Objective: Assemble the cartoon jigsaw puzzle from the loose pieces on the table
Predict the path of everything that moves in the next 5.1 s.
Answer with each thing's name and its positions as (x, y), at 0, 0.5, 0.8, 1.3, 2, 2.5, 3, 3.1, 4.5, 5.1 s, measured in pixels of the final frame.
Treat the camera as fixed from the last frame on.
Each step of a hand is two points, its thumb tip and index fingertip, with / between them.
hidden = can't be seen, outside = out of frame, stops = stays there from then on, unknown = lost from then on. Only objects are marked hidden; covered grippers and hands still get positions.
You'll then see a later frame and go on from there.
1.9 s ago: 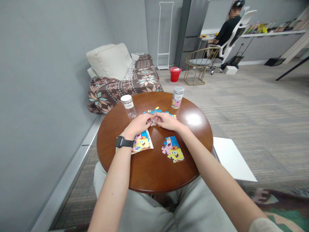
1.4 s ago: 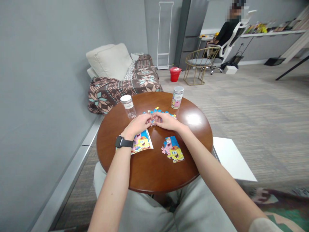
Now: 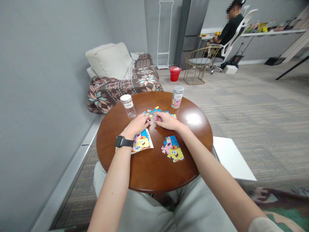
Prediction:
left hand: (150, 122)/(150, 123) (151, 125)/(149, 125) (151, 125)/(150, 125) (152, 118)/(153, 120) (155, 119)/(153, 118) (151, 118)/(152, 119) (151, 114)/(149, 118) (153, 116)/(151, 118) stops

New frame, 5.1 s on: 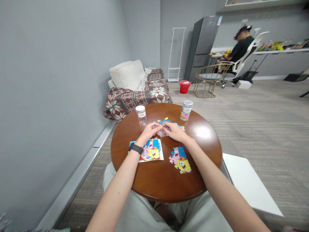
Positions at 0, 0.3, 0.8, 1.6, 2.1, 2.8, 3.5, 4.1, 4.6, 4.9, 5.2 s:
left hand: (163, 127)/(161, 128) (163, 127)/(160, 128) (163, 126)/(161, 128) (163, 130)/(159, 127) (162, 127)/(158, 126) (163, 127)/(159, 127) (159, 129)/(157, 128) (158, 131)/(161, 130) (158, 132)/(163, 133) (158, 132)/(163, 134) (161, 135)/(167, 135)
right hand: (162, 129)/(161, 130) (162, 129)/(161, 130) (162, 129)/(161, 129) (163, 130)/(161, 129) (162, 130)/(161, 129) (163, 130)/(161, 130) (173, 123)/(172, 123) (175, 127)/(169, 127) (171, 131)/(162, 133) (171, 130)/(163, 134) (173, 127)/(166, 128)

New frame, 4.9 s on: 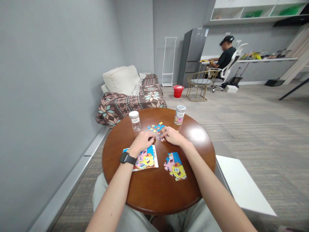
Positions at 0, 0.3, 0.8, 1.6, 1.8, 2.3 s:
right hand: (165, 136)/(158, 139) (167, 132)/(160, 133) (167, 134)/(162, 138) (173, 127)/(169, 124) (175, 127)/(172, 124) (177, 125)/(173, 124)

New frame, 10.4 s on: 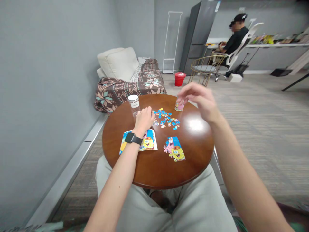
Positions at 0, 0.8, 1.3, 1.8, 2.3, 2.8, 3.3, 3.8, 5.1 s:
left hand: (152, 112)/(152, 113) (153, 121)/(152, 117) (155, 120)/(154, 115) (155, 123)/(156, 121) (154, 128)/(154, 121) (152, 124)/(155, 121) stops
right hand: (182, 98)/(173, 100) (168, 117)/(162, 114) (166, 117)/(161, 115) (164, 118)/(160, 117) (161, 129)/(157, 118) (160, 125)/(157, 126) (164, 118)/(160, 116) (163, 122)/(160, 118) (167, 119)/(167, 119)

